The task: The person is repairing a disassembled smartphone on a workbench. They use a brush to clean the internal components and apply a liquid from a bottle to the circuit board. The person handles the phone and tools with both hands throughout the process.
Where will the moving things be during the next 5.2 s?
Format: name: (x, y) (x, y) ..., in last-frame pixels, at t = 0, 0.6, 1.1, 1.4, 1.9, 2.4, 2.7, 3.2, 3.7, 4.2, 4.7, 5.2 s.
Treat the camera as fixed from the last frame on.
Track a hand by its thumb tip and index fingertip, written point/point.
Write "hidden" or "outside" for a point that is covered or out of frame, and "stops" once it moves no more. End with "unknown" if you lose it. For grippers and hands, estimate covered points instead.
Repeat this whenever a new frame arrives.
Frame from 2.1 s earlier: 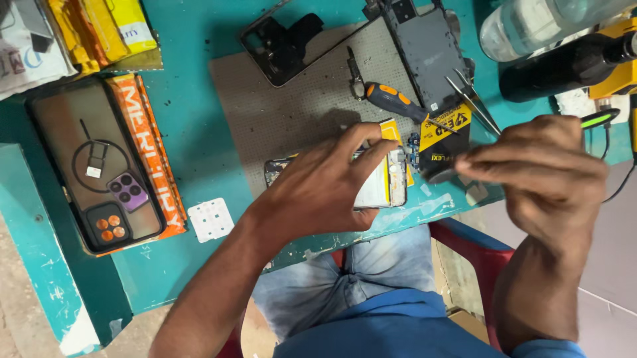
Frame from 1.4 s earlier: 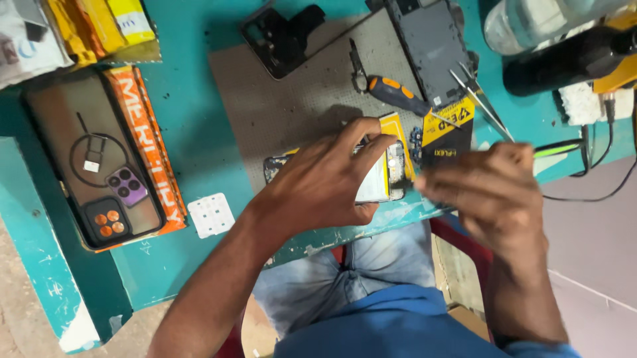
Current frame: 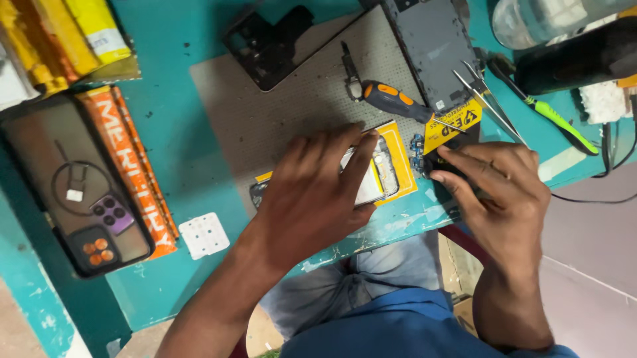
opened smartphone with white battery: (326, 179) (327, 183) (328, 182) (340, 184) (342, 193) (341, 199) (342, 191) (336, 184) stops
small blue circuit board: (418, 156) (418, 156) (418, 156) (423, 138) (404, 141) (417, 142) (412, 161) (403, 158) (392, 158) stops
left hand: (365, 208)/(368, 137) (368, 214)/(367, 137) (363, 221)/(366, 139) (377, 217)/(380, 137) (380, 222)/(372, 155) (383, 219)/(376, 159) (380, 223)/(379, 151) (375, 215)/(375, 134) (372, 213)/(370, 136) stops
right hand: (434, 180)/(448, 151) (424, 181)/(432, 131) (428, 179)/(428, 123) (431, 166)/(432, 126) (413, 165)/(417, 134) (426, 159)/(431, 144) (424, 168)/(426, 156) (412, 155)/(412, 143) (404, 159)/(401, 145) (401, 178)/(402, 148) (397, 174)/(401, 157) (394, 176)/(396, 157)

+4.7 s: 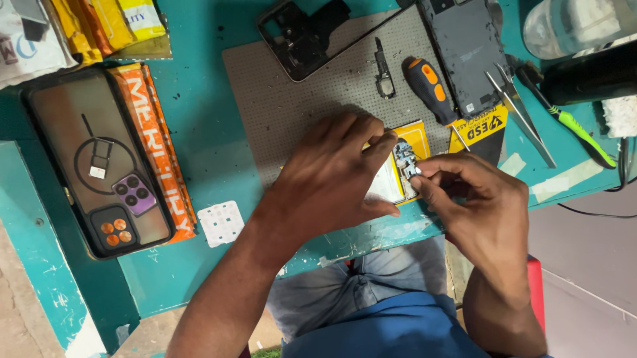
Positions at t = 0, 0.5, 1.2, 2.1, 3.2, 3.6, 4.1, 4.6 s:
opened smartphone with white battery: (348, 186) (351, 184) (352, 183) (359, 198) (357, 193) (357, 194) (357, 198) (354, 200)
small blue circuit board: (406, 161) (407, 161) (405, 158) (410, 167) stops
left hand: (385, 219)/(391, 141) (389, 219)/(393, 139) (389, 221)/(393, 141) (402, 181)/(402, 138) (409, 184)/(388, 131) (405, 185)/(387, 129) (404, 187)/(385, 127) (395, 187)/(383, 131)
right hand: (417, 180)/(422, 163) (414, 183)/(418, 163) (421, 184)/(414, 166) (424, 186)/(422, 172) (430, 186)/(428, 172) stops

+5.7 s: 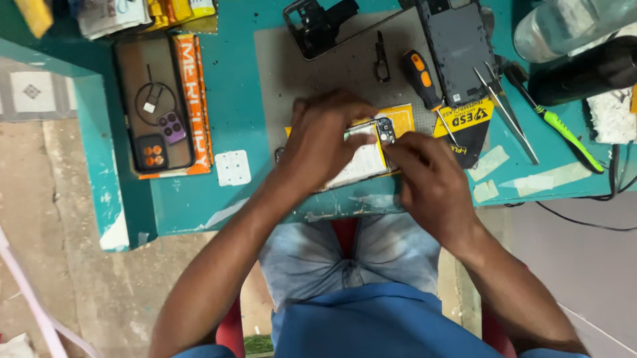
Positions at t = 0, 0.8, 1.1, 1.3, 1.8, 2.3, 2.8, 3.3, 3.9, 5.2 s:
opened smartphone with white battery: (336, 156) (331, 150) (329, 152) (329, 151) (325, 138) (335, 153) (331, 157) (328, 158) (329, 156) (329, 151)
small blue circuit board: (385, 132) (382, 129) (382, 133) (381, 134) (379, 147) (391, 165) (386, 168) hidden hidden (380, 140)
left hand: (372, 147)/(374, 113) (360, 181)/(353, 117) (357, 188)/(350, 122) (354, 187)/(351, 118) (343, 182)/(361, 131) (361, 204)/(376, 137) (361, 212)/(371, 139) (357, 214)/(368, 144) (363, 208)/(367, 139) (373, 189)/(359, 123)
right hand: (409, 173)/(388, 145) (401, 176)/(380, 147) (408, 179)/(384, 154) (412, 160)/(393, 144) (386, 164)/(387, 133) (394, 179)/(389, 171) (391, 173)/(387, 172) (388, 176)/(382, 173) (391, 172)/(383, 167) (397, 164)/(401, 132)

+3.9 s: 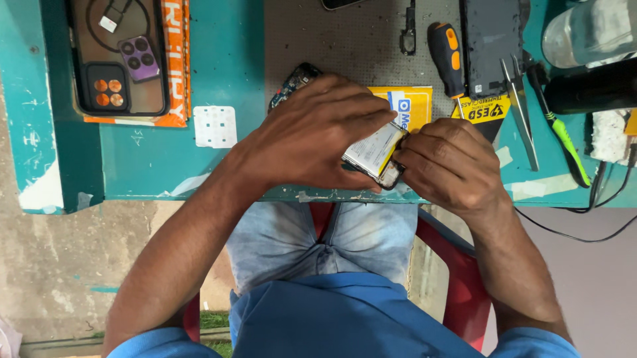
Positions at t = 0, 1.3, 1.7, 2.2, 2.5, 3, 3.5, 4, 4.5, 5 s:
opened smartphone with white battery: (338, 126) (339, 120) (335, 114) (342, 107) (343, 104) (340, 97) stops
small blue circuit board: hidden (400, 115) (396, 108) (396, 90) (396, 88) (399, 96) (399, 96) (399, 92) stops
left hand: (368, 192)/(388, 111) (380, 171)/(381, 91) (370, 159)/(380, 72) (367, 147)/(370, 68) (367, 154)/(370, 71) (364, 146)/(379, 64) (363, 146)/(382, 61) (365, 143)/(386, 68) (365, 144)/(380, 71) (366, 144)/(380, 72)
right hand: (404, 154)/(401, 148) (412, 146)/(427, 109) (404, 145)/(418, 106) (388, 155)/(418, 98) (387, 141)/(418, 90) (383, 145)/(409, 91) (381, 147)/(399, 102) (383, 145)/(404, 99) (383, 140)/(399, 111) (381, 139)/(399, 109)

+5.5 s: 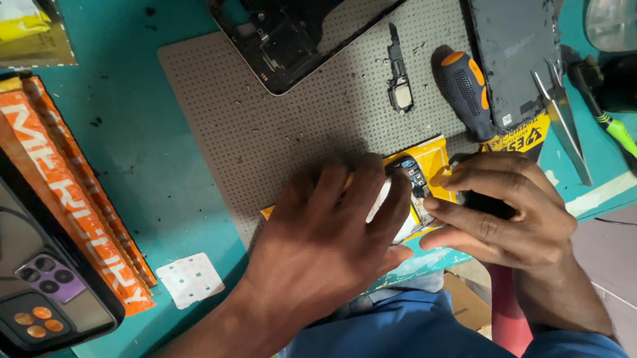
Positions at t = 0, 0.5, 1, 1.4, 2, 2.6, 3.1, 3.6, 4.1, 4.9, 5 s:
opened smartphone with white battery: (349, 216) (347, 214) (334, 208) (333, 206) (337, 199) (341, 198) (343, 199) (342, 200) stops
left hand: (399, 260)/(392, 181) (397, 258)/(391, 180) (388, 208)/(378, 165) (389, 206)/(377, 162) (391, 202)/(383, 156) (393, 198)/(385, 155) (394, 198)/(385, 158) (389, 201)/(382, 159) stops
right hand: (417, 244)/(432, 201) (418, 205)/(434, 183) (422, 194)/(431, 179) (425, 192)/(436, 180) (421, 192)/(430, 182) (421, 193)/(434, 181) (417, 198)/(436, 179) (419, 190)/(426, 179) (415, 200)/(442, 180) (416, 188)/(436, 179) (414, 187)/(432, 178)

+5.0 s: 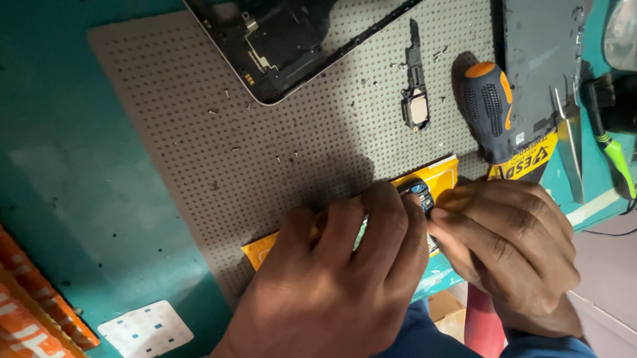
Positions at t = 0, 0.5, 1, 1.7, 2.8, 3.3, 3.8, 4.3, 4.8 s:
opened smartphone with white battery: (345, 248) (349, 247) (345, 250) (358, 248) (367, 261) (361, 261) (357, 265) (362, 290) (374, 309)
small blue circuit board: (423, 200) (424, 197) (418, 196) (430, 208) (442, 217) (431, 209) (425, 208) (432, 222) (450, 240)
left hand: (411, 249)/(395, 198) (414, 248)/(396, 195) (404, 255)/(397, 199) (410, 271)/(403, 201) (426, 298)/(421, 218) (421, 297)/(424, 221) (423, 303)/(427, 226) (425, 277)/(419, 239) (463, 272)/(439, 257)
right hand: (421, 215)/(444, 206) (417, 219)/(434, 207) (415, 222)/(436, 209) (468, 207)/(466, 206) (438, 270)/(471, 221) (427, 271)/(462, 221) (423, 273)/(453, 221) (433, 287)/(464, 238) (445, 300)/(475, 254)

